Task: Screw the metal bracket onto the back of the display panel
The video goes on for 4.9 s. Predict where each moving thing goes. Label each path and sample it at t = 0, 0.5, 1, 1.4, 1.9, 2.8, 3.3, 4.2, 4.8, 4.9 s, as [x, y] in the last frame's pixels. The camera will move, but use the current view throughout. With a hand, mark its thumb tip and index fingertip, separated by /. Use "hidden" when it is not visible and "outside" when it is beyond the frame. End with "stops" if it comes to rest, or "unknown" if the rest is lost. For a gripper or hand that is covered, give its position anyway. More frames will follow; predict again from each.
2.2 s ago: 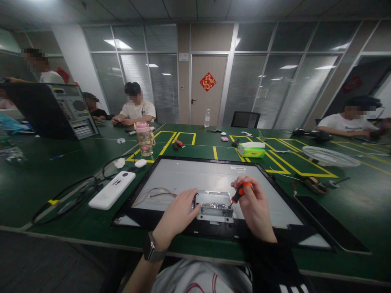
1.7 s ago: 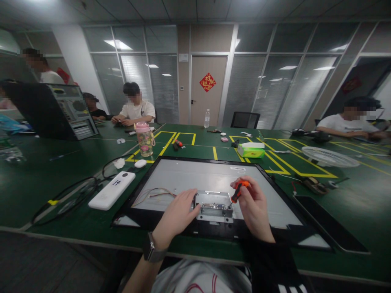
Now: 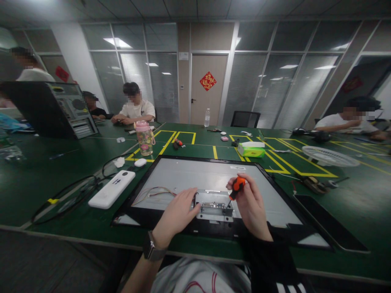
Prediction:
right hand: [235, 190]/[228, 183] [233, 190]/[227, 181] [216, 195]/[221, 180] [218, 193]/[224, 177] [218, 193]/[224, 177] [228, 192]/[227, 177] [239, 190]/[233, 181] [237, 191]/[233, 177] [233, 191]/[233, 178] [235, 191]/[237, 176]

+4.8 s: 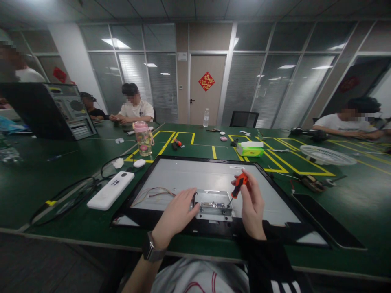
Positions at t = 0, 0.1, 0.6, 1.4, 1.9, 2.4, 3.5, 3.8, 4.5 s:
orange and black screwdriver: [238, 188] [238, 188] [237, 187] [240, 189] [239, 188] [225, 191] [219, 190] [212, 187] [209, 185]
right hand: [231, 191]/[232, 177] [234, 190]/[235, 175] [229, 192]/[234, 179] [224, 191]/[233, 179] [228, 195]/[235, 179] [213, 196]/[225, 182] [208, 195]/[214, 181] [203, 193]/[204, 176] [201, 185]/[194, 173]

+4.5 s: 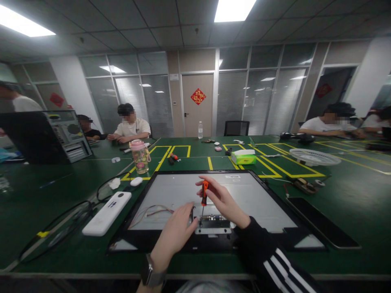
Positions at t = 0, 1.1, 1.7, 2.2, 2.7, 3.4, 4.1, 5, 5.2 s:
orange and black screwdriver: [204, 197] [208, 198] [207, 198] [207, 197] [198, 197] [194, 193] stops
left hand: [186, 225]/[185, 211] [186, 225]/[184, 211] [186, 225]/[185, 211] [181, 218]/[182, 205] [236, 220]/[237, 210] [255, 227]/[260, 225] [271, 233]/[264, 233] outside unknown
right hand: [196, 197]/[189, 186] [198, 195]/[194, 187] [203, 192]/[194, 185] [201, 191]/[194, 186] [176, 200]/[179, 193] [172, 198]/[182, 188] [170, 200]/[178, 189] [180, 206]/[179, 186] [182, 203]/[179, 187]

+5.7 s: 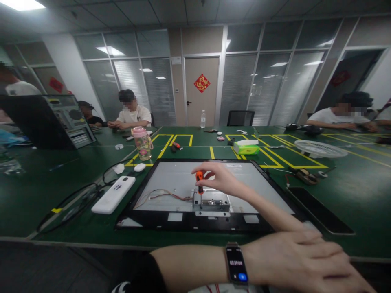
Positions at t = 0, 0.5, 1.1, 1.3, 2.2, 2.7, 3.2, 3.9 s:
orange and black screwdriver: [200, 185] [207, 186] [210, 187] [212, 182] [206, 186] [209, 189] [212, 184] [211, 185]
left hand: outside/[323, 290] [236, 245]/[228, 244] [233, 248]/[229, 245] [198, 194]/[196, 198] [184, 200]/[190, 199] stops
right hand: [186, 189]/[182, 181] [200, 184]/[195, 180] [204, 184]/[202, 182] [208, 180]/[202, 176] [195, 183]/[191, 179] [205, 184]/[199, 183] [210, 177]/[202, 173] [209, 180]/[201, 175]

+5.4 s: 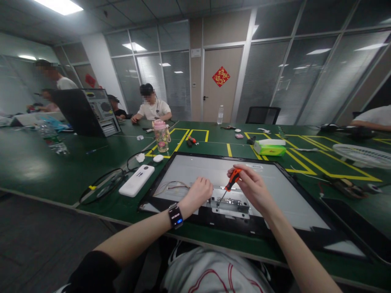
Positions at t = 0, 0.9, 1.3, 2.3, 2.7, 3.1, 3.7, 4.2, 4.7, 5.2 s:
left hand: [196, 194]/[197, 195] [195, 199]/[200, 198] [196, 201]/[200, 197] [196, 201]/[200, 198] [196, 201]/[201, 198] [196, 200]/[201, 199] [196, 200]/[200, 198] [195, 203]/[199, 204] stops

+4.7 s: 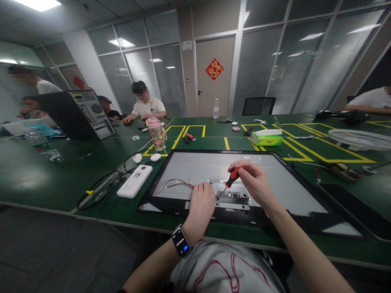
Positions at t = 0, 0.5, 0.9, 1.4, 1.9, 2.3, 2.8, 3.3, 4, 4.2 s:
right hand: [228, 175]/[225, 172] [231, 170]/[221, 164] [228, 173]/[222, 166] [225, 175]/[224, 169] [225, 175]/[223, 168] [229, 171]/[221, 167] [230, 172]/[222, 165] [230, 172]/[222, 166] [231, 171]/[221, 163] [227, 174]/[222, 167]

